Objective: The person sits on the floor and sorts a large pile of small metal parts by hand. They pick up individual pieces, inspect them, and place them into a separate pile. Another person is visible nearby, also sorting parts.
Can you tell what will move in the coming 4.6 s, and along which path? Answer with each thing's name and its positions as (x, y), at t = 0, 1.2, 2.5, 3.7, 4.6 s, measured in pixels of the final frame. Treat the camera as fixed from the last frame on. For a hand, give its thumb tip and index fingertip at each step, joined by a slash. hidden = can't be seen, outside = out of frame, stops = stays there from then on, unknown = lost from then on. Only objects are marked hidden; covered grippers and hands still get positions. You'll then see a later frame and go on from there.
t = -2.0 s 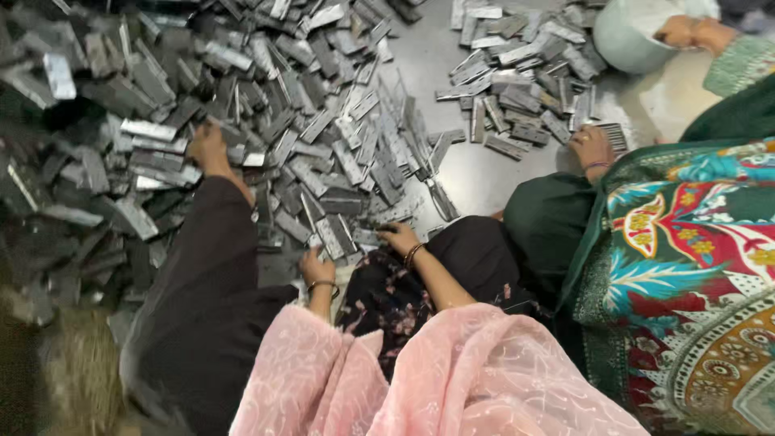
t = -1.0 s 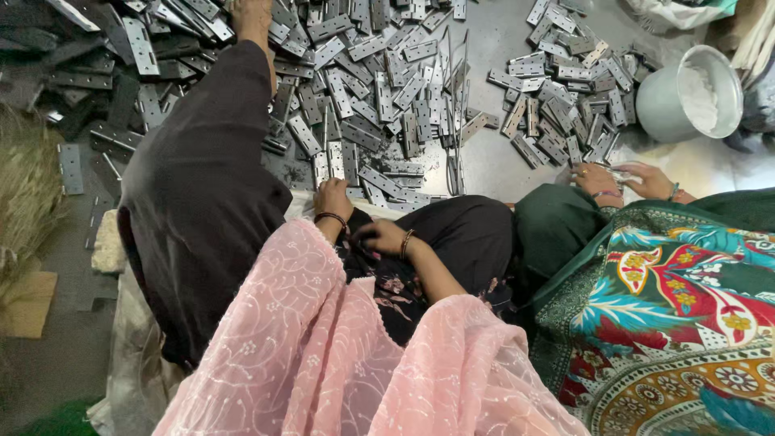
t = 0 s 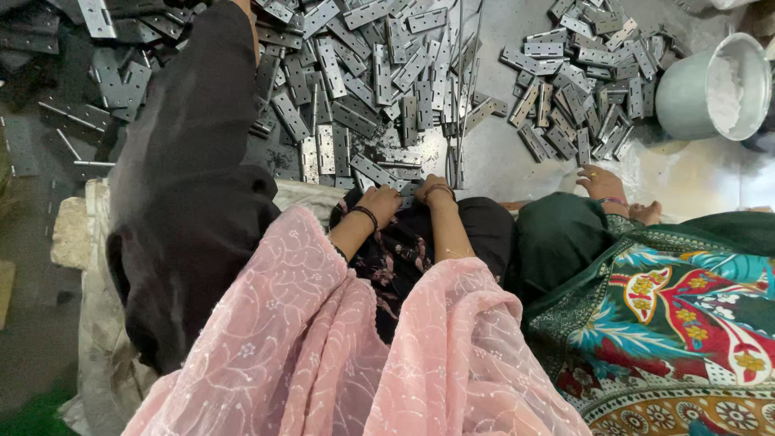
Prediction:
left hand: (392, 215)/(397, 204) (376, 200)/(379, 191) (357, 156)/(356, 122) (364, 190)/(367, 180) (374, 171)/(369, 166)
right hand: (417, 191)/(430, 184) (407, 195)/(412, 172) (427, 169)/(450, 146) (414, 152)/(419, 142) (413, 199)/(417, 188)

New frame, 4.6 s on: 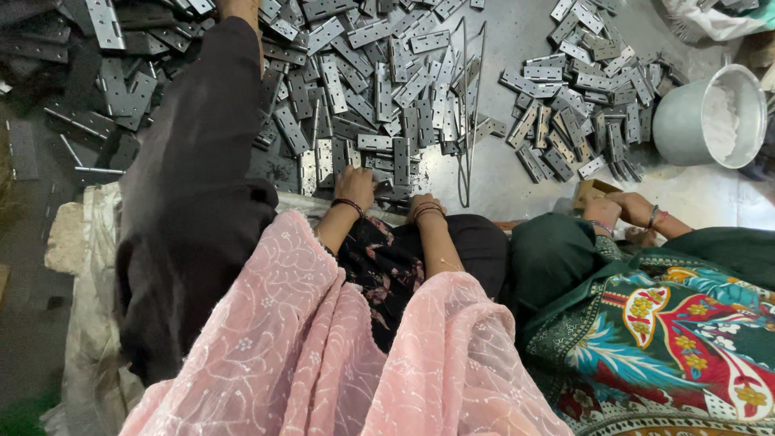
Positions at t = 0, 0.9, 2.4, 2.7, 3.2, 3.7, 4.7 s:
stack of metal hinges: (385, 176) (378, 171) (370, 162) (373, 165) (374, 160) (379, 162) (416, 168)
left hand: (373, 185)/(369, 180) (350, 170)/(338, 167) (351, 167)/(318, 153) (358, 168)/(328, 157) (371, 177)/(357, 167) (374, 175)/(353, 156) (410, 167)/(409, 147)
right hand: (412, 213)/(416, 203) (408, 199)/(407, 193) (392, 175)/(411, 153) (383, 178)/(404, 151) (378, 183)/(397, 154) (378, 174)/(396, 154) (410, 171)/(413, 167)

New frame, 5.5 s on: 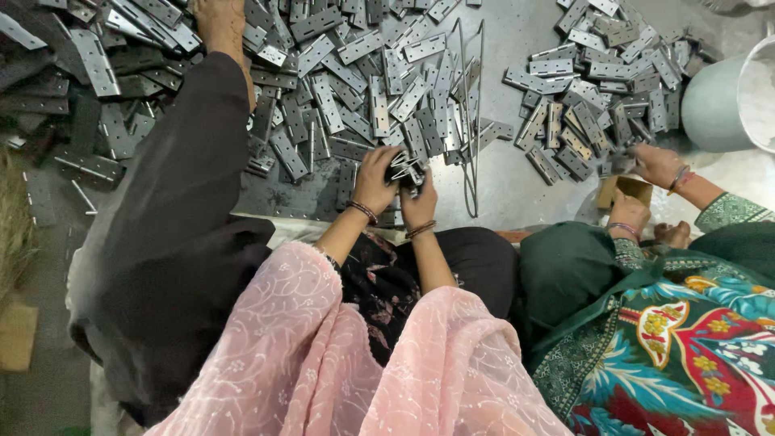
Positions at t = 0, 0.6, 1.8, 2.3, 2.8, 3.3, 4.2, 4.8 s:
long bent-wire rake tool: (470, 117) (470, 117) (470, 117) (470, 117) (470, 117) (463, 117) (379, 56) (349, 29)
stack of metal hinges: (406, 171) (401, 198) (428, 184) (536, 139) (566, 175) stops
left hand: (393, 180)/(397, 151) (388, 204)/(393, 176) (405, 193)/(416, 180) (363, 185)/(373, 172) (349, 193)/(355, 180) (333, 220)/(334, 195) (336, 224)/(333, 200) (331, 219)/(328, 206)
right hand: (404, 187)/(419, 165) (398, 198)/(407, 176) (445, 187)/(432, 168) (559, 163)/(549, 130) (530, 151)/(514, 140) (466, 169)/(474, 162) (415, 143)/(421, 114) (383, 117)/(381, 79)

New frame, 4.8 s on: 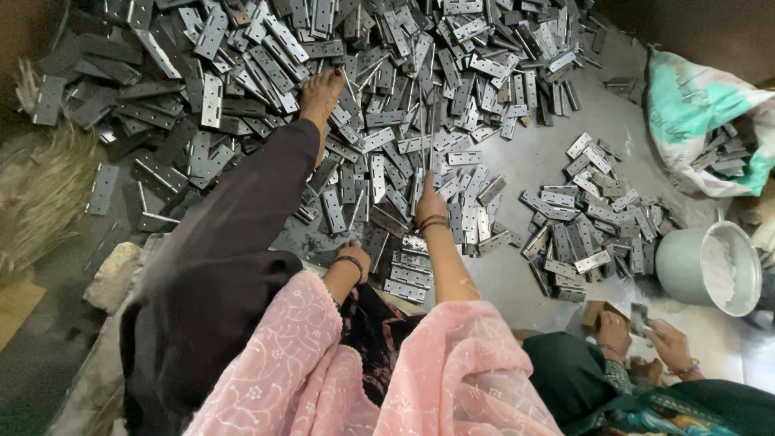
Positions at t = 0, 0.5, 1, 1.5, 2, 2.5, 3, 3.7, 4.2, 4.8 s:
long bent-wire rake tool: (427, 131) (433, 221) (478, 199) (491, 104) (473, 156) (448, 250) (487, 203) (448, 143) (450, 259) (536, 189)
right hand: (428, 198)/(434, 170) (430, 298)/(437, 263) (466, 259)/(479, 233) (485, 166)/(495, 137) (463, 215)/(473, 187) (448, 318)/(458, 288) (478, 272)/(490, 247) (439, 207)/(448, 178) (441, 330)/(454, 297) (518, 225)/(534, 208)

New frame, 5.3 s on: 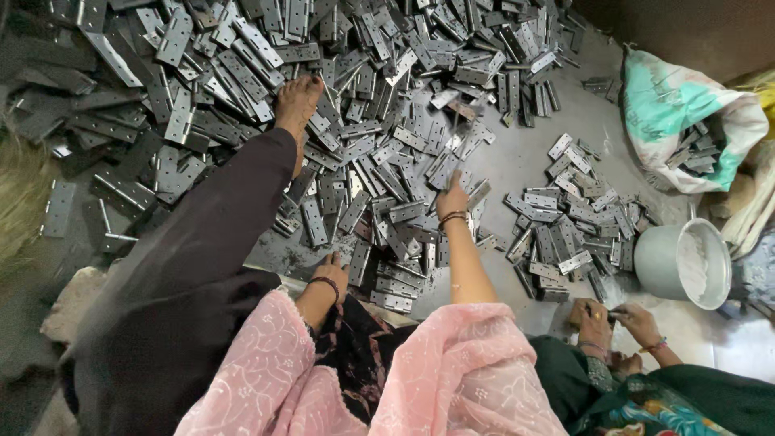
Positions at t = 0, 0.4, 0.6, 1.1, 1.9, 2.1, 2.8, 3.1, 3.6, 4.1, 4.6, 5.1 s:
long bent-wire rake tool: (461, 136) (434, 200) (445, 246) (440, 234) (460, 144) (423, 182) (473, 157) (471, 126) (436, 203) (380, 288) (429, 150) (414, 145)
left hand: (339, 300)/(344, 266) (340, 288)/(346, 264) (339, 295)/(342, 268) (340, 296)/(347, 267) (340, 292)/(343, 263) (341, 291)/(344, 266) (341, 298)/(342, 269) (348, 286)/(346, 267) (344, 290)/(348, 265) (351, 273)/(353, 256) (308, 92)/(326, 57) (313, 81)/(327, 55)
right hand: (446, 191)/(459, 169) (421, 274)/(432, 240) (434, 319)/(448, 284) (436, 306)/(447, 278) (452, 196)/(464, 172) (419, 251)/(431, 224) (464, 217)/(477, 195) (469, 172)/(474, 153) (430, 261)/(440, 237) (403, 373)/(406, 343) (434, 215)/(441, 189) (416, 212)/(421, 180)

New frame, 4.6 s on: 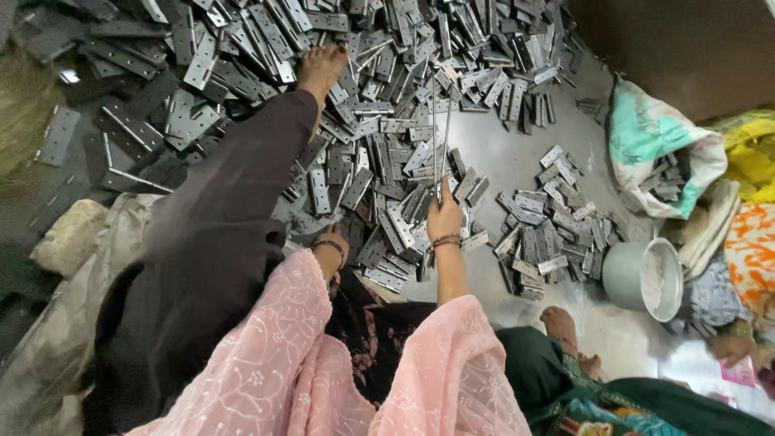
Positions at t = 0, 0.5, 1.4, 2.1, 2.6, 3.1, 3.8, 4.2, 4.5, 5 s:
long bent-wire rake tool: (441, 139) (425, 134) (434, 210) (455, 114) (417, 225) (446, 202) (432, 138) (391, 203) (388, 246) (455, 249)
left hand: (338, 62)/(362, 33) (342, 54)/(361, 32) (343, 56)/(358, 27) (347, 52)/(361, 33) (350, 54)/(381, 26) unknown
right hand: (435, 201)/(445, 179) (416, 198)/(426, 168) (426, 266)/(440, 243) (453, 163)/(461, 140) (413, 292)/(424, 262) (437, 262)/(451, 240) (422, 190)/(433, 166) (389, 272)/(398, 242) (388, 323)/(399, 290) (440, 302)/(453, 278)

